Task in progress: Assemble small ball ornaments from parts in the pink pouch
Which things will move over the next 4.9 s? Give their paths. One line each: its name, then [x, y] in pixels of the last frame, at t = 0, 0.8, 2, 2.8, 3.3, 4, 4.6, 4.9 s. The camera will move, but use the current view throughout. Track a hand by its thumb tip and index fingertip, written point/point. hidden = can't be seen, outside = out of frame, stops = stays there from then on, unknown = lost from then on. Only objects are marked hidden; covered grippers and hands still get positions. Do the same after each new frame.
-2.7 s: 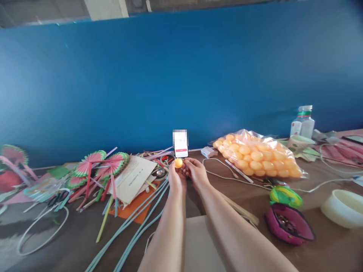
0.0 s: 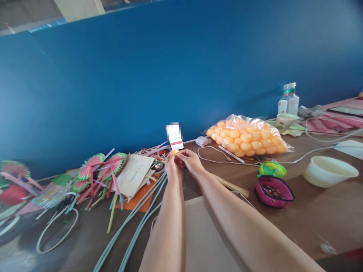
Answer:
wooden-handled hammer: [219, 180] [219, 180] [219, 180] [219, 180] [219, 180] [211, 165] [202, 166] [203, 166]
left hand: [173, 152]/[174, 151] [173, 152]/[173, 152] [172, 151]/[173, 152] [174, 152]/[174, 154] [168, 156]/[169, 156] [166, 156]/[166, 156] stops
right hand: [176, 154]/[179, 155] [176, 155]/[179, 156] [176, 154]/[180, 154] [175, 154]/[179, 153] [182, 154]/[184, 153] [190, 154]/[188, 150] [182, 155]/[179, 150] [182, 156]/[178, 151]

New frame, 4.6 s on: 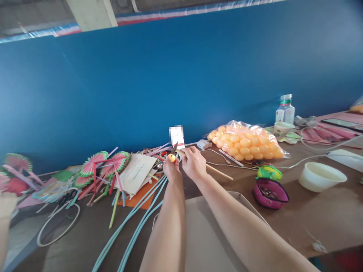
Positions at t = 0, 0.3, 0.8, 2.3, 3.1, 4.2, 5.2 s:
wooden-handled hammer: [205, 165] [206, 165] [205, 166] [212, 168] [214, 175] stops
right hand: [184, 156]/[182, 151] [185, 156]/[181, 151] [184, 157]/[181, 152] [192, 163]/[190, 161] [191, 146]/[190, 148] [200, 146]/[197, 147] [190, 143]/[189, 142]

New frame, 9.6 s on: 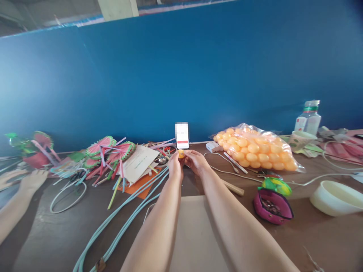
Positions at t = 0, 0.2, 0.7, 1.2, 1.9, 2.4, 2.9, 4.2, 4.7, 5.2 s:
small orange ball: [181, 154] [181, 154] [181, 155] [181, 155] [181, 155] [173, 157] stops
wooden-handled hammer: [218, 180] [218, 180] [218, 180] [218, 180] [218, 180] [213, 177] [210, 170] [207, 167] stops
left hand: [178, 152]/[180, 149] [178, 152]/[180, 150] [179, 152]/[181, 151] [177, 151]/[180, 150] [179, 151]/[181, 151] [170, 154]/[171, 154] stops
right hand: [184, 150]/[186, 153] [183, 151]/[186, 154] [182, 152]/[187, 155] [184, 149]/[187, 153] [181, 152]/[185, 154] [190, 165]/[193, 162] [189, 154]/[189, 151] [185, 154]/[184, 151] stops

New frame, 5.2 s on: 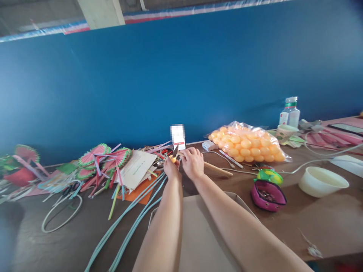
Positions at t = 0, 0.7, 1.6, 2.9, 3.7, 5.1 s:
small orange ball: [173, 159] [176, 158] [181, 156] stops
wooden-handled hammer: [205, 165] [210, 172] [213, 174] stops
left hand: [168, 157]/[170, 156] [170, 155]/[173, 154] [180, 152]/[180, 150] [182, 151]/[183, 151] stops

